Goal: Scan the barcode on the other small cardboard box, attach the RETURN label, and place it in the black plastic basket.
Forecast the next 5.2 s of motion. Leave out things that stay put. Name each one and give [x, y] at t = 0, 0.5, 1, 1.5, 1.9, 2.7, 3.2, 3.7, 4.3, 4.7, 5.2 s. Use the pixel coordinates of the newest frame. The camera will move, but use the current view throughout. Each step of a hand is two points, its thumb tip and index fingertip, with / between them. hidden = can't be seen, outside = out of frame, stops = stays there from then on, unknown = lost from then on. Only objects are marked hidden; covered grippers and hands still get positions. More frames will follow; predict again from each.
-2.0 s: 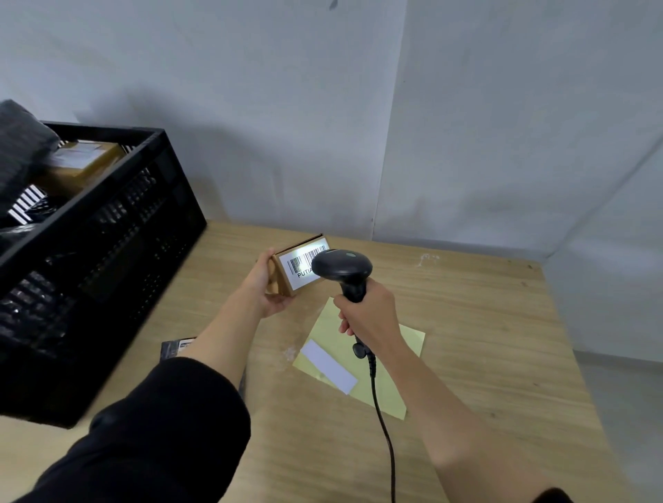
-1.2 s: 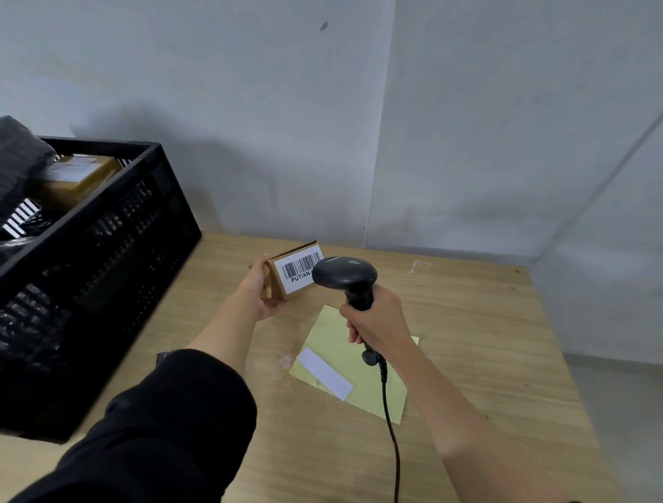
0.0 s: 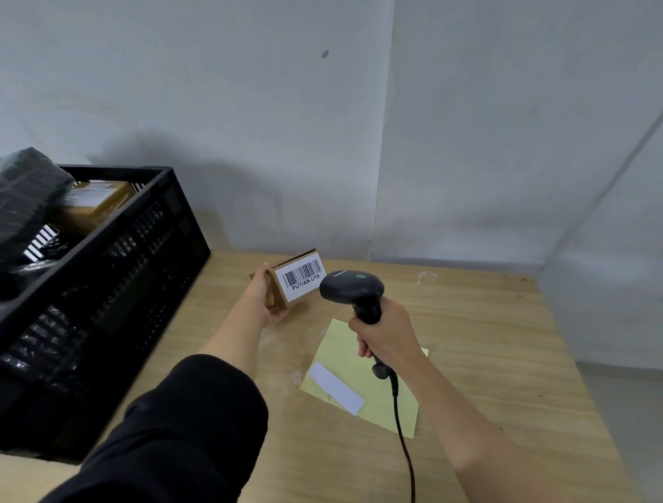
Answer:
small cardboard box with barcode: [293, 278] [310, 279] [310, 288] [309, 290] [313, 295] [318, 297] [310, 294] stops
black barcode scanner: [364, 309] [440, 341] [449, 345] stops
left hand: [275, 260]/[280, 285] [309, 275]/[306, 290] [312, 290]/[307, 302] [312, 299]/[308, 308] [318, 305]/[311, 314] [321, 305]/[304, 314] [328, 321]/[325, 318] [375, 366]/[360, 328] [375, 368]/[360, 325] [390, 372]/[356, 325] [390, 374]/[349, 325]
right hand: [356, 325]/[360, 321] [426, 334]/[433, 344] [439, 340]/[465, 348] [386, 343]/[390, 337] [395, 346]/[394, 342] [392, 343]/[390, 343] [391, 347]/[389, 342] [387, 346]/[384, 346] [387, 345]/[385, 346] [389, 346]/[386, 345] [383, 345]/[384, 339]

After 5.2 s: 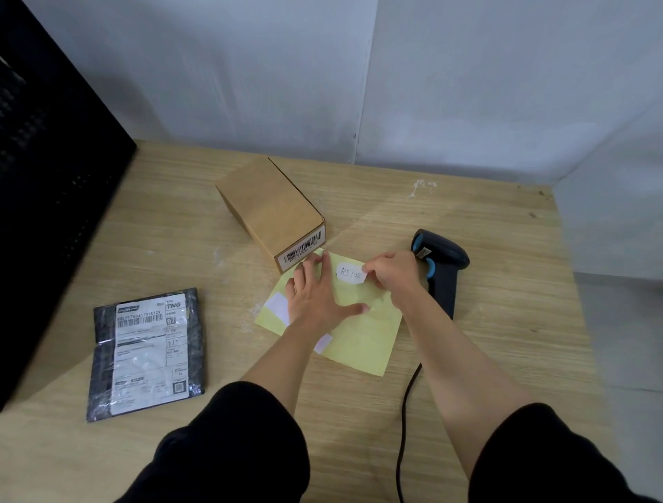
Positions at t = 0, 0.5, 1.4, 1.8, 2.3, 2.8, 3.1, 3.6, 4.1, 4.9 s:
small white RETURN label: [351, 273] [349, 273] [349, 263] [349, 257] [356, 243] [358, 238] [349, 243] [295, 258] [291, 222] [292, 229]
left hand: [369, 306]/[324, 248] [370, 306]/[323, 247] [368, 307]/[324, 248] [368, 308]/[325, 248] [369, 308]/[325, 248] [338, 262]/[335, 264] [346, 229]/[345, 241] [284, 266]/[281, 255] [274, 226]/[272, 225] [278, 238]/[272, 234]
right hand: [364, 274]/[366, 266] [362, 281]/[356, 279] [354, 253]/[357, 257] [360, 245]/[359, 248] [369, 236]/[367, 239] [374, 233]/[371, 240] [367, 244]/[362, 241] [312, 260]/[309, 255] [301, 209]/[300, 205] [304, 218]/[300, 216]

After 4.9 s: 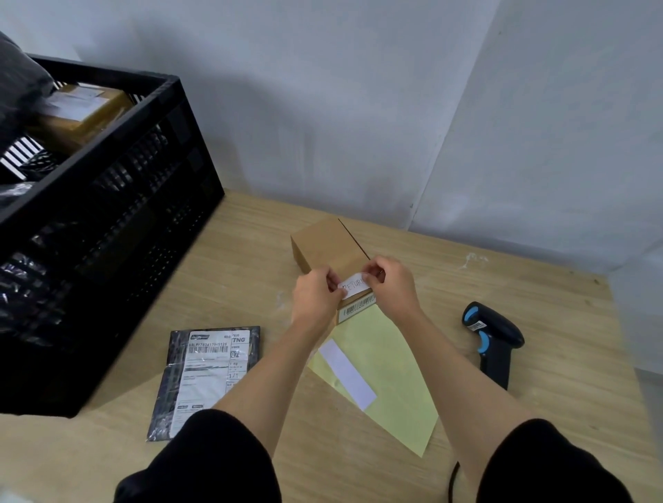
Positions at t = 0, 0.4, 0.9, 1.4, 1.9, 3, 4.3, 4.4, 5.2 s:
small cardboard box with barcode: [333, 261] [336, 265] [338, 266] [341, 265] [345, 265] [44, 95] [60, 173] [62, 174] [53, 146]
small white RETURN label: [354, 285] [354, 285] [356, 285] [356, 286] [351, 288] outside outside stops
left hand: [342, 292]/[338, 288] [345, 294]/[315, 266] [336, 294]/[317, 276] [336, 293]/[322, 272] [329, 287]/[335, 275] outside outside outside [100, 354]/[105, 355]
right hand: [366, 276]/[363, 274] [364, 278]/[368, 263] [336, 280]/[377, 260] [349, 286]/[372, 262] [363, 276]/[370, 264] outside/[34, 102] outside outside [206, 352]/[228, 321]

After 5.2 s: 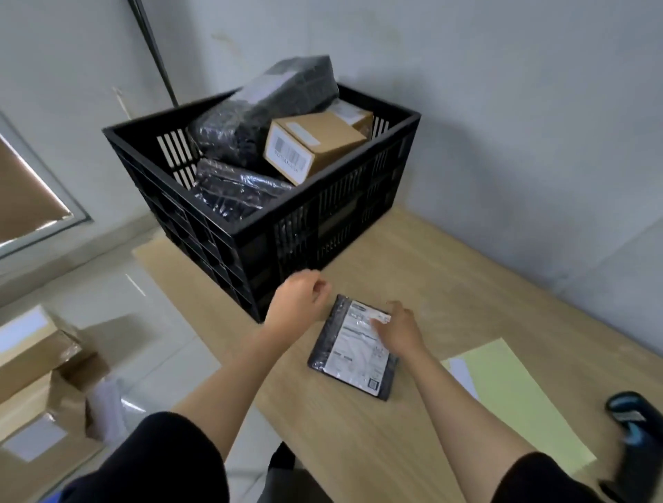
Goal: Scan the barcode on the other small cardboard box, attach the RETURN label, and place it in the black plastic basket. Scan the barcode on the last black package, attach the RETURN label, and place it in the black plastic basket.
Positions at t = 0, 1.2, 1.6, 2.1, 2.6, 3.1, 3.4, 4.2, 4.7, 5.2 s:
black barcode scanner: [638, 441] [639, 441] [602, 389] [564, 364] [567, 365] [568, 365] [579, 388] [612, 433] stops
flat black package with shipping label: [355, 346] [507, 348] [496, 337] [483, 333] [485, 329] [486, 328] [486, 329] [482, 323] [392, 319] [390, 323]
left hand: [326, 285]/[322, 288] [495, 329]/[479, 327] [474, 316]/[471, 320] [461, 314]/[460, 315] [461, 311]/[463, 311] [462, 312]/[464, 311] [457, 311]/[464, 312] [453, 310]/[456, 311] [367, 303]/[367, 310] [414, 335]/[408, 313]
right hand: [371, 320]/[387, 306] [629, 428]/outside [580, 370]/[584, 375] [541, 330]/[543, 360] [551, 330]/[547, 365] [549, 332]/[546, 369] [557, 358]/[565, 368] [591, 413]/[644, 447] [464, 374]/[475, 365] [464, 383]/[473, 379]

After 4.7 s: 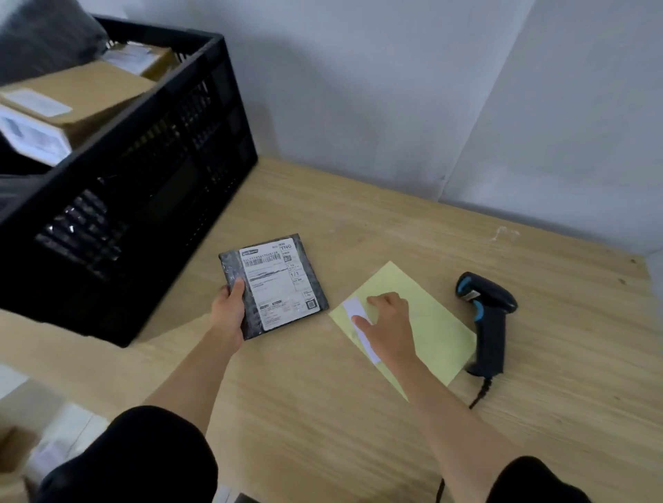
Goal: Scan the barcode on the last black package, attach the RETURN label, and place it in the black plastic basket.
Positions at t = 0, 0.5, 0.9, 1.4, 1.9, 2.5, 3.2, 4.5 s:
long white label with pink RETURN text: [360, 327] [360, 327] [361, 316] [375, 293] [291, 266] [253, 259] [226, 262] [261, 281]
left hand: [241, 280]/[249, 284] [298, 294]/[288, 273] [338, 315]/[333, 294] [344, 290]/[341, 286] [284, 257]/[270, 245] [224, 263]/[231, 251] [262, 281]/[253, 281] [237, 289]/[230, 287]
right hand: [358, 313]/[369, 298] [360, 321]/[369, 313] [365, 324]/[369, 311] [365, 295]/[378, 278] [303, 283]/[324, 249] [280, 249]/[279, 247] [271, 271]/[278, 278] [297, 269]/[300, 269]

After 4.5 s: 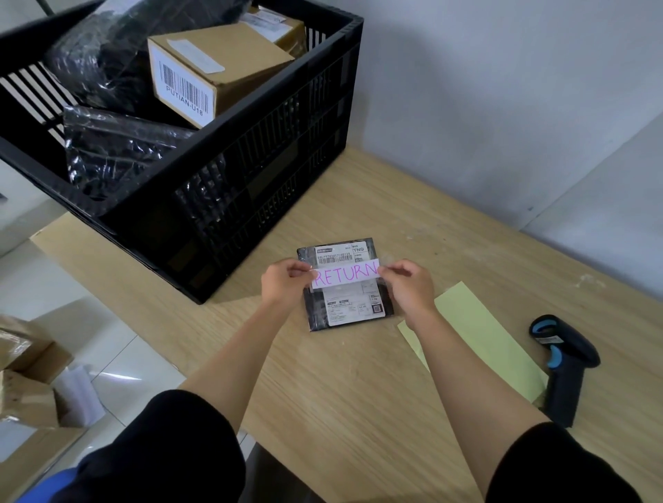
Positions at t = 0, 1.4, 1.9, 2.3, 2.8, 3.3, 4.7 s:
flat black package with shipping label: [345, 284] [345, 284] [342, 283] [341, 283] [368, 261] [324, 99] [220, 1]
long white label with pink RETURN text: [345, 274] [345, 292] [341, 292] [342, 291] [363, 266] [314, 102] [228, 9]
left hand: [317, 275]/[313, 272] [315, 291]/[302, 286] [310, 288]/[299, 284] [315, 297]/[302, 283] [325, 267]/[324, 264] [237, 69]/[255, 82] [70, 14]/[70, 25]
right hand: [378, 269]/[383, 271] [383, 287]/[396, 276] [344, 303]/[373, 270] [345, 304]/[374, 270] [399, 267]/[415, 253] [362, 119]/[389, 111] [195, 13]/[259, 27]

